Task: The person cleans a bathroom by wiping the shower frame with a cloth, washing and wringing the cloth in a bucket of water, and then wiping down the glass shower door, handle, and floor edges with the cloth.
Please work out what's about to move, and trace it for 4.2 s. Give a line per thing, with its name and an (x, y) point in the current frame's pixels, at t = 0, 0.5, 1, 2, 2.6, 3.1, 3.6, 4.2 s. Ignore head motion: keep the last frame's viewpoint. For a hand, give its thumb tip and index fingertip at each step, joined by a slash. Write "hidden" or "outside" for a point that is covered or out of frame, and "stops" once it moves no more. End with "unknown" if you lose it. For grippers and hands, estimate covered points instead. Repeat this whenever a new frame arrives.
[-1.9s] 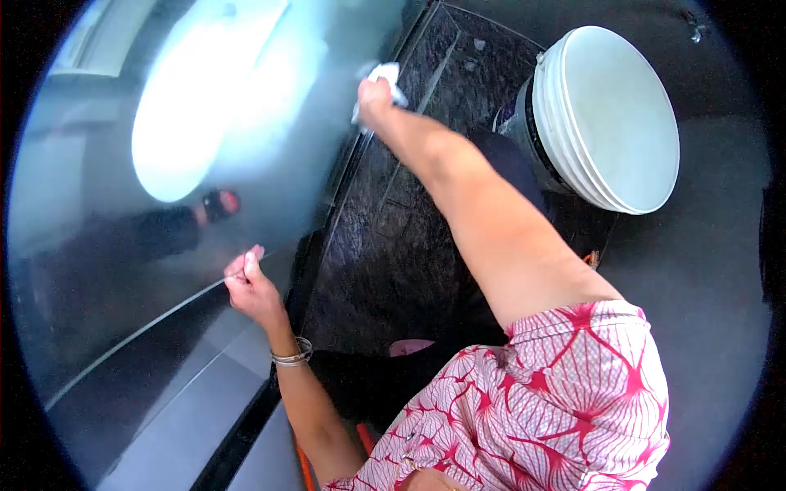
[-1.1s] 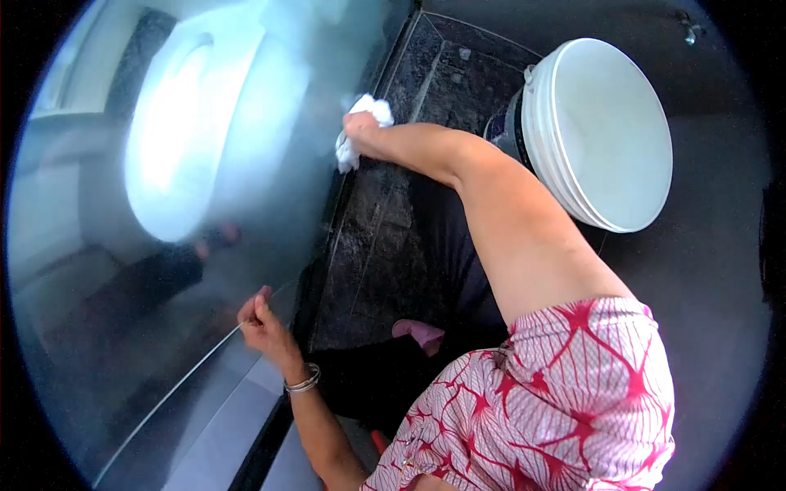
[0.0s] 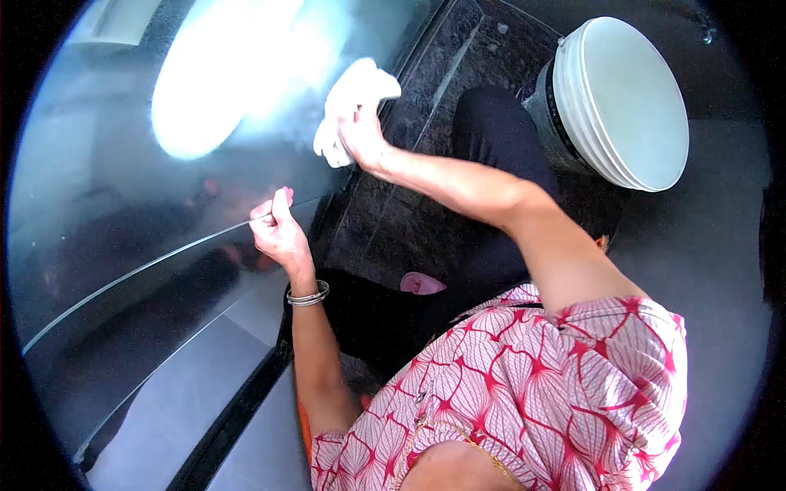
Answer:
white cloth: (352, 106) (306, 144) outside (448, 12) (396, 85) (387, 152) (414, 125) (438, 93)
left hand: (280, 192)/(275, 200) (259, 203)/(272, 203) (277, 195)/(278, 195) (277, 218)/(288, 225) (256, 148)/(259, 152) (326, 120)/(325, 119) (350, 101)/(348, 102) (336, 105)/(338, 106)
right hand: (341, 103)/(347, 97) (296, 149)/(307, 132) outside (442, 2)/(443, 6) (386, 70)/(387, 81) (376, 144)/(374, 141) (408, 132)/(406, 125) (428, 95)/(426, 96)

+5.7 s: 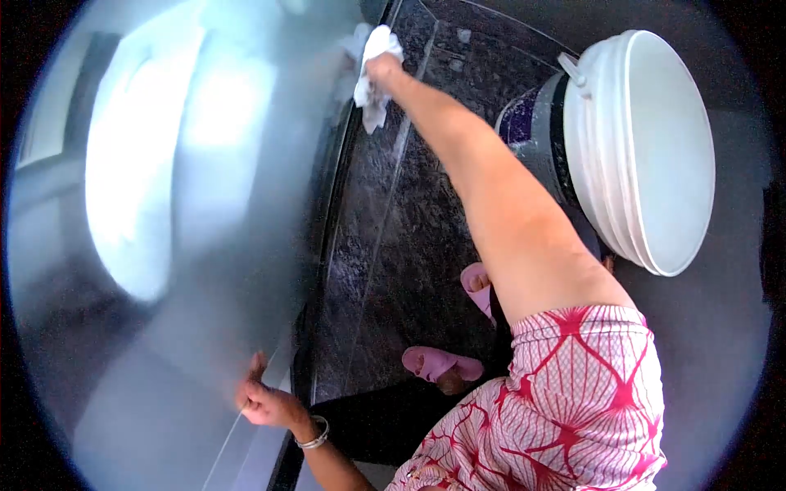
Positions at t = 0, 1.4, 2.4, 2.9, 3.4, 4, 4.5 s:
white cloth: (377, 74) (328, 275) (329, 400) (308, 373) (289, 373) (293, 405) (284, 326)
left hand: (245, 382)/(255, 375) (301, 394)/(298, 376) (318, 406)/(317, 404) (307, 364)/(301, 370) (291, 383)/(286, 381) (282, 389)/(289, 391) (286, 316)/(291, 310)
right hand: (361, 67)/(368, 65) (325, 259)/(318, 262) (180, 411)/(199, 377) (183, 435)/(204, 398) (179, 431)/(207, 395) (183, 445)/(207, 399) (185, 443)/(211, 404)

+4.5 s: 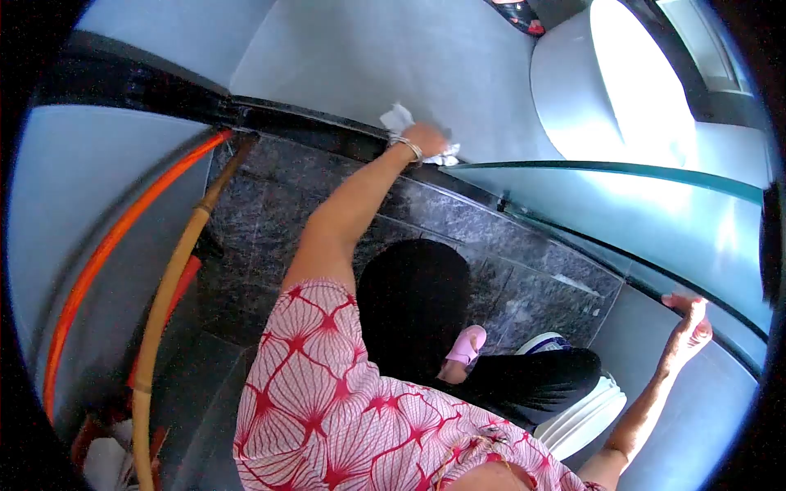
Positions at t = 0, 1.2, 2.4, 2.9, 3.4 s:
white cloth: (418, 133) (422, 147) (370, 130) (433, 188) (548, 303)
left hand: (447, 150)/(436, 148) (444, 149)/(441, 151) (380, 144)/(382, 136) (432, 155)/(439, 154) (562, 291)/(562, 269)
right hand: (699, 299)/(676, 300) (700, 296)/(680, 292) (693, 296)/(674, 301) (682, 296)/(673, 305) (697, 311)/(674, 314)

